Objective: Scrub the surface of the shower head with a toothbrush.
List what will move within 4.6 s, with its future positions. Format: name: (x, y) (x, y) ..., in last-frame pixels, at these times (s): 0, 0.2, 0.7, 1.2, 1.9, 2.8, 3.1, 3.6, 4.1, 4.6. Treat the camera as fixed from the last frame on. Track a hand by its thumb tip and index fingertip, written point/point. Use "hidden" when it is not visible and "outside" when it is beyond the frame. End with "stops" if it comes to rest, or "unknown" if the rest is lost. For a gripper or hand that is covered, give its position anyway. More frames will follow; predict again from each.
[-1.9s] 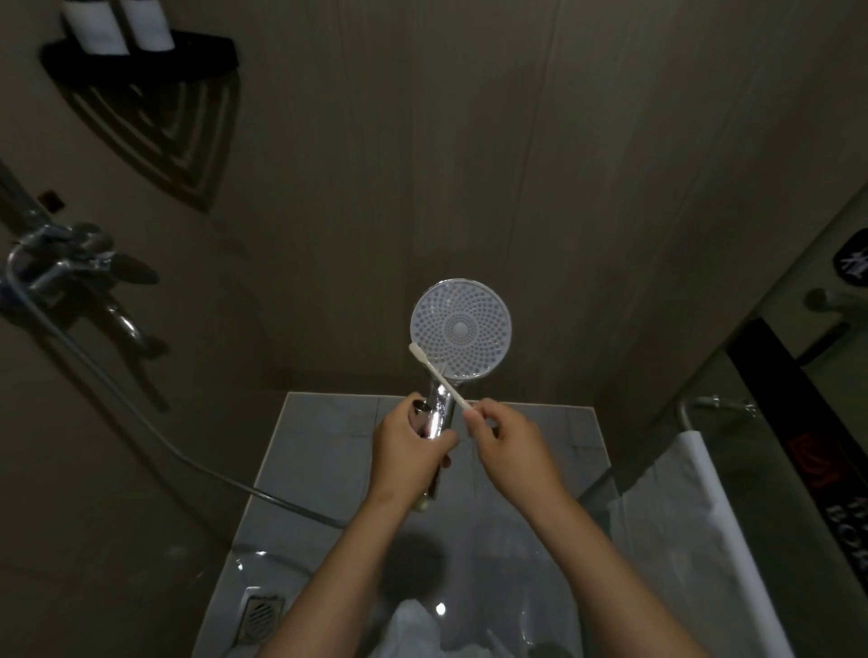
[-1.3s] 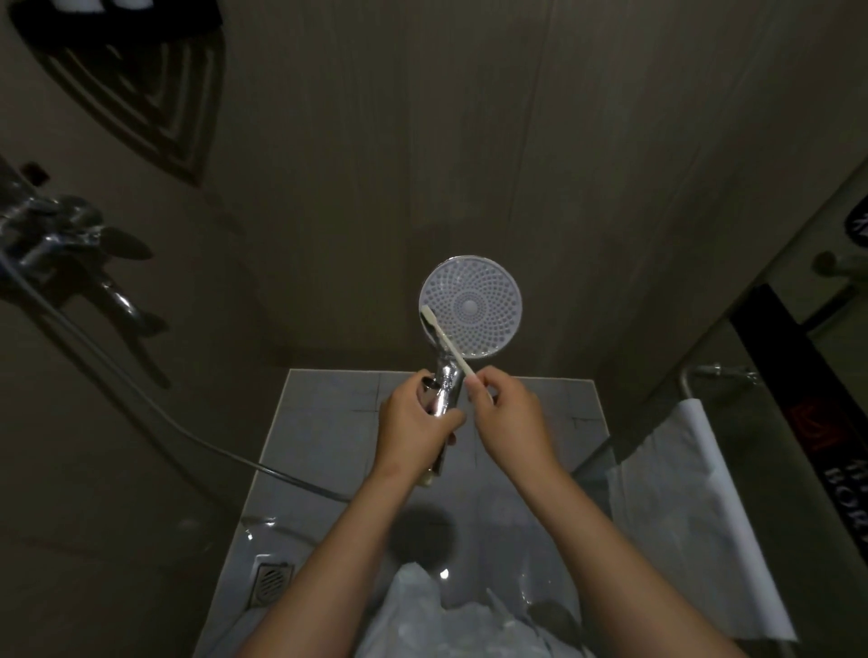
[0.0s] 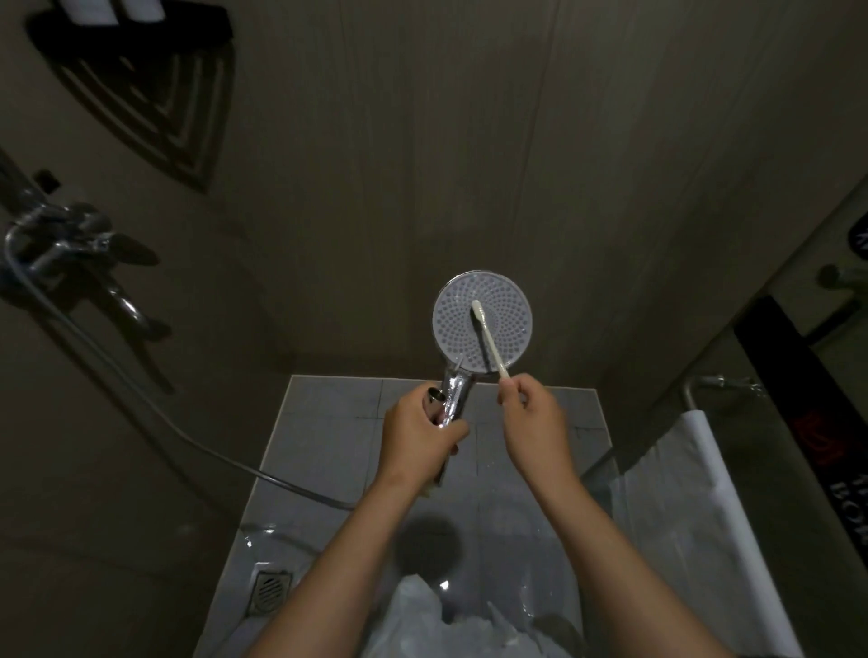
chrome handheld shower head: (476, 346) (483, 348) (481, 349) (497, 356) (494, 354) (492, 353) (491, 356) (494, 361) (493, 359) (496, 372)
white toothbrush: (491, 342) (483, 337) (499, 340) (512, 312) (533, 305) (542, 303) (529, 330) (527, 337) (563, 333) (536, 349)
left hand: (460, 427)/(450, 420) (464, 433)/(454, 425) (466, 430)/(457, 424) (474, 440)/(463, 433) (475, 438)/(463, 431) (475, 436)/(460, 431) (477, 439)/(463, 432) (479, 442)/(465, 437) (481, 441)/(469, 434) (484, 453)/(471, 451)
right hand: (504, 377)/(498, 406) (495, 369)/(489, 398) (516, 375)/(509, 404) (528, 340)/(525, 377) (559, 332)/(558, 357) (563, 339)/(567, 372) (557, 350)/(563, 380) (556, 365)/(567, 397) (583, 367)/(587, 400) (565, 372)/(568, 397)

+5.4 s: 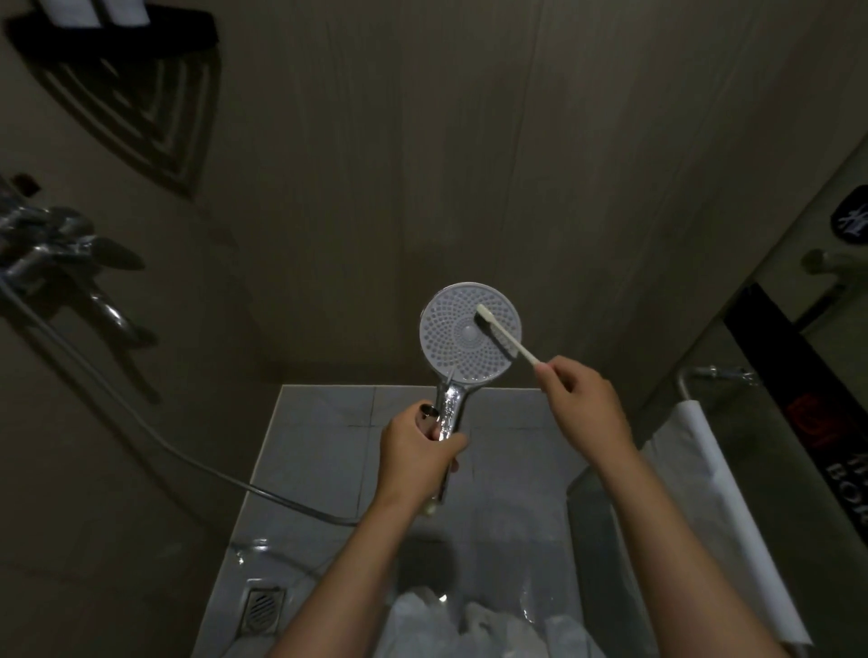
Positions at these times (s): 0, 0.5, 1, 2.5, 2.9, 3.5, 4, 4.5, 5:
chrome handheld shower head: (464, 358) (473, 360) (482, 366) (486, 367) (484, 363) (493, 360) (480, 362) (475, 362) (460, 360)
white toothbrush: (510, 338) (527, 350) (522, 375) (507, 373) (494, 367) (545, 305) (544, 332) (534, 358) (544, 371)
left hand: (461, 438)/(448, 433) (468, 441)/(452, 438) (477, 446)/(458, 443) (492, 428)/(478, 416) (499, 432)/(479, 420) (498, 434)/(481, 412) (492, 433)/(476, 417) (488, 430)/(475, 420) (478, 423)/(465, 418)
right hand: (538, 363)/(544, 393) (556, 370)/(563, 401) (554, 391)/(564, 425) (539, 393)/(549, 424) (527, 386)/(538, 418) (567, 335)/(576, 373) (569, 352)/(576, 388) (563, 380)/(569, 409) (576, 391)/(578, 419)

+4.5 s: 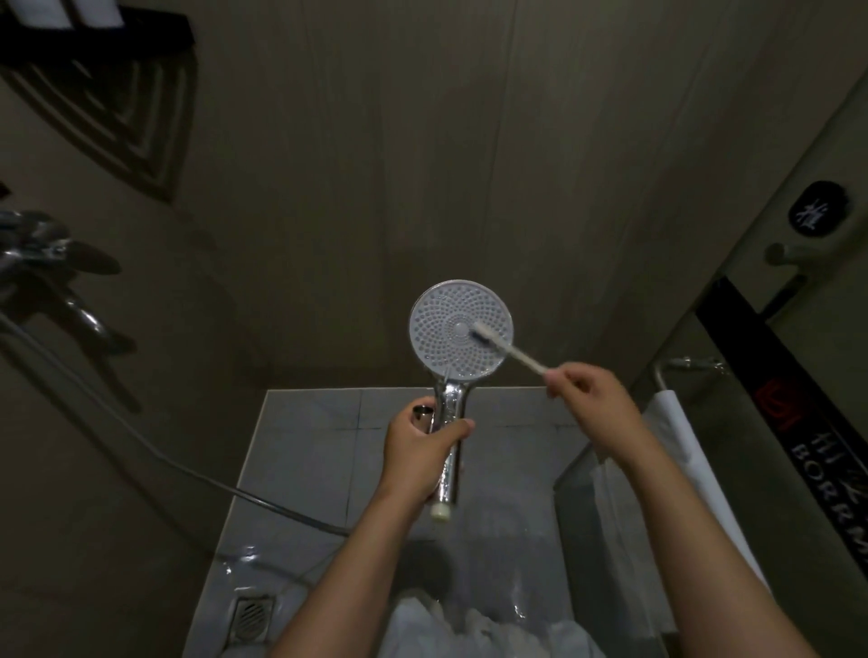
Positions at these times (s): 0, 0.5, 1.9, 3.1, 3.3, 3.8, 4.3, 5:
chrome handheld shower head: (457, 357) (442, 355) (384, 346) (345, 358) (332, 362) (321, 357) (328, 388) (311, 419)
white toothbrush: (514, 351) (524, 364) (447, 451) (419, 410) (433, 405) (412, 402) (417, 399) (422, 378)
flexible metal shower hose: (160, 457) (163, 458) (156, 461) (167, 448) (167, 446) (171, 447) (176, 440) (180, 453)
left hand: (471, 422)/(458, 413) (461, 416)/(449, 411) (421, 390)/(403, 388) (383, 366)/(387, 375) (367, 362)/(374, 370) (342, 354)/(374, 351) (366, 351)/(371, 365) (359, 364)/(359, 376)
right hand: (542, 372)/(548, 400) (555, 382)/(557, 409) (478, 437)/(493, 448) (454, 406)/(465, 423) (465, 401)/(475, 421) (445, 403)/(455, 423) (454, 402)/(459, 412) (459, 384)/(477, 399)

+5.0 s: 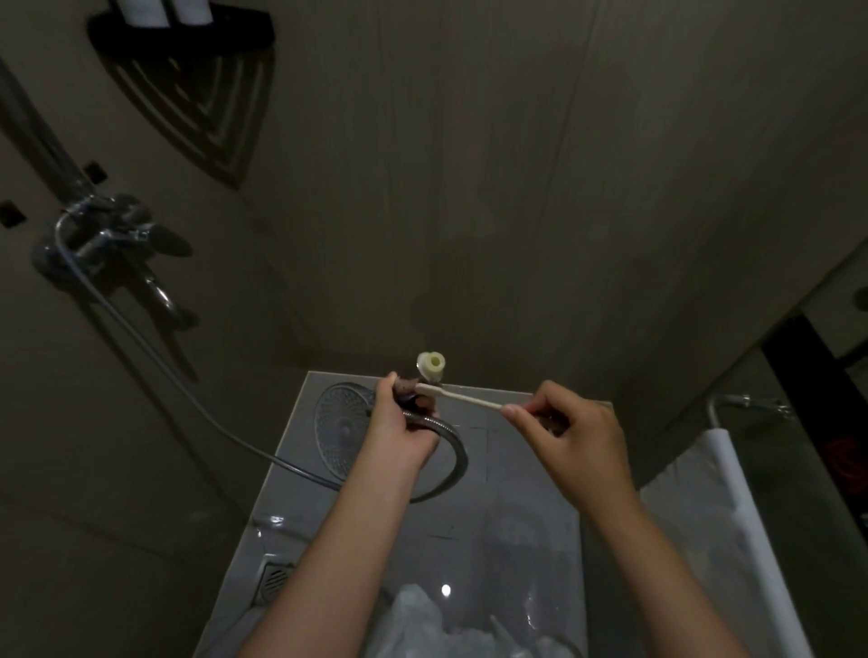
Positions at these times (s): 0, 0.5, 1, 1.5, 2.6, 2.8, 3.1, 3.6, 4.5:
chrome handheld shower head: (355, 421) (371, 400) (399, 376) (389, 382) (392, 361) (391, 356) (402, 340) (408, 325) (397, 318)
white toothbrush: (467, 397) (467, 389) (465, 403) (463, 394) (494, 344) (483, 357) (462, 373) (448, 367) (440, 340)
flexible metal shower hose: (237, 440) (237, 434) (237, 446) (239, 436) (220, 426) (220, 422) (224, 416) (237, 402) (271, 390)
left hand: (404, 371)/(404, 385) (412, 364)/(419, 372) (428, 370)/(432, 384) (429, 371)/(428, 385) (433, 370)/(433, 381) (435, 372)/(438, 386) (441, 372)/(442, 380) (447, 367)/(450, 367) (435, 347)/(446, 345)
right hand: (504, 409)/(520, 425) (505, 399)/(522, 413) (507, 406)/(522, 416) (500, 401)/(519, 420) (511, 378)/(513, 399) (497, 387)/(484, 403) (451, 398)/(454, 410) (437, 369)/(435, 404) (431, 393)/(429, 376)

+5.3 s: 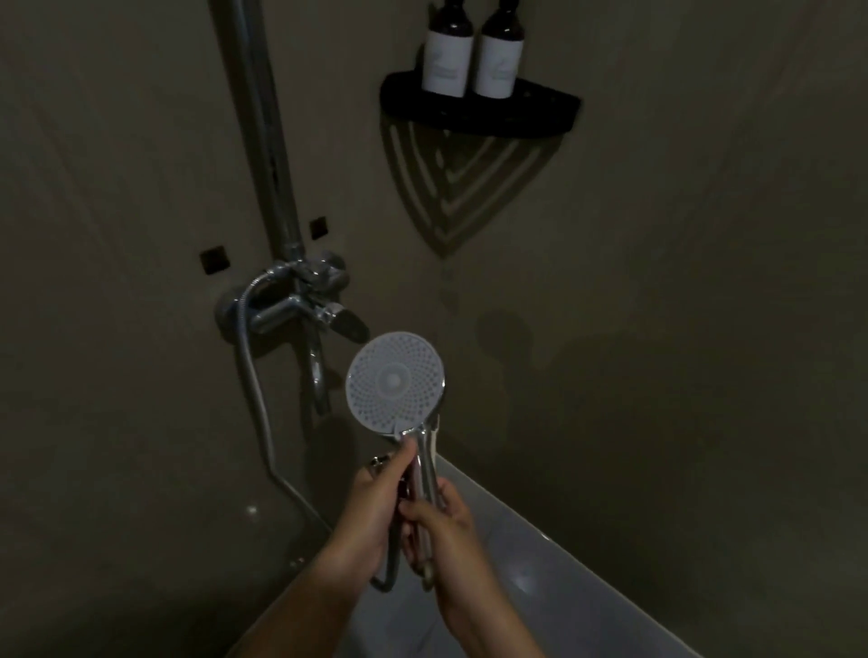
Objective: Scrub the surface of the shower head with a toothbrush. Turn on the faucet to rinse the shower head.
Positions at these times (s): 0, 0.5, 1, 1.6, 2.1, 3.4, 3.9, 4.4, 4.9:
chrome handheld shower head: (403, 406) (384, 391) (378, 409) (367, 415) (364, 412) (356, 417) (346, 420) (338, 427) (326, 450)
white toothbrush: (434, 445) (409, 421) (402, 433) hidden hidden hidden hidden (366, 444) (380, 460)
flexible metal shower hose: (273, 471) (271, 441) (281, 455) (272, 446) (269, 436) (265, 422) (270, 461) (278, 462) (269, 463)
left hand: (415, 444)/(430, 460) (397, 419)/(407, 440) (388, 433)/(394, 446) (350, 341)/(348, 345) (347, 323)/(346, 328) (308, 375)/(320, 383) (347, 460)/(350, 473) (368, 460)/(365, 478) (350, 487)/(361, 498)
right hand: (396, 514)/(394, 486) (383, 471)/(377, 455) (380, 468)/(377, 459) (364, 471)/(368, 468) (360, 468)/(364, 466) (357, 470)/(362, 470) (358, 449)/(349, 463) (366, 465)/(349, 476) (388, 470)/(374, 493)

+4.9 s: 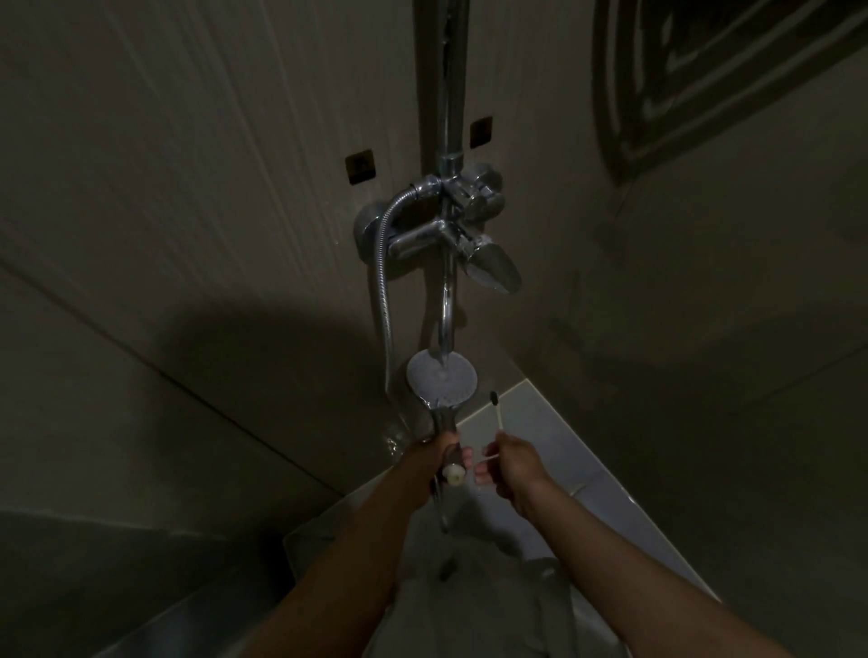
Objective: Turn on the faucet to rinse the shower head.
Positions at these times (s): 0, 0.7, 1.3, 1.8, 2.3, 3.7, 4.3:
chrome handheld shower head: (443, 391) (426, 399) (452, 367) (451, 402) (424, 396) (445, 400) (443, 402)
white toothbrush: (499, 421) (499, 435) (540, 442) (537, 446) (530, 454) (475, 376) (484, 372)
left hand: (461, 435)/(470, 450) (433, 461)/(431, 466) (452, 424)/(450, 427) (446, 462)/(443, 466) (425, 459)/(424, 468) (428, 463)/(433, 460) (436, 462)/(437, 461)
right hand: (505, 432)/(487, 454) (504, 453)/(483, 471) (543, 461)/(520, 476) (539, 464)/(515, 478) (536, 471)/(511, 485) (491, 397)/(483, 397) (500, 395)/(493, 398)

